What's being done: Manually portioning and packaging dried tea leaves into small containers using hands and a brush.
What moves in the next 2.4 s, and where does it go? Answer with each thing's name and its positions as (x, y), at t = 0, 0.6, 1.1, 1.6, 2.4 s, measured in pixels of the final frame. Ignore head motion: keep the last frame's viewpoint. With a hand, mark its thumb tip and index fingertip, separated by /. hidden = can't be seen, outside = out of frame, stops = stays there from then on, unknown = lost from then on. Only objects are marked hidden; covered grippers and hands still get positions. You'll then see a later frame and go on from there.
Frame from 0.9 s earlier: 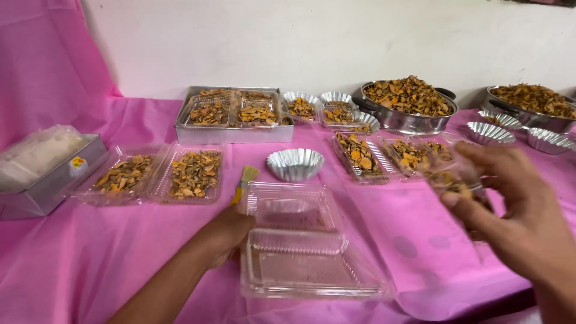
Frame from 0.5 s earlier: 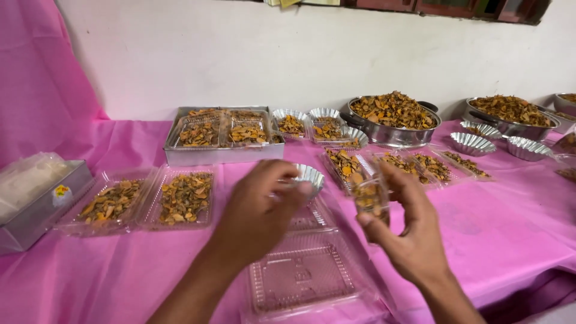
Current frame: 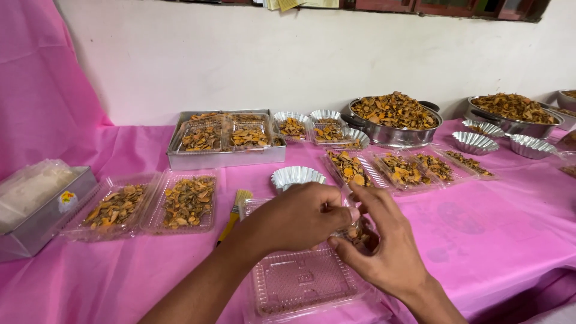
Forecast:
small clear plastic bag of dried tea pieces: (357, 230) (274, 146) (324, 253) (344, 298) (357, 312)
left hand: (351, 214)/(336, 231) (257, 154)/(260, 172) (298, 220)/(271, 230) (327, 257)/(322, 270) (343, 295)/(309, 302)
right hand: (334, 242)/(350, 184) (427, 226)/(424, 174) (360, 213)/(342, 169) (345, 261)/(337, 249) (375, 288)/(363, 285)

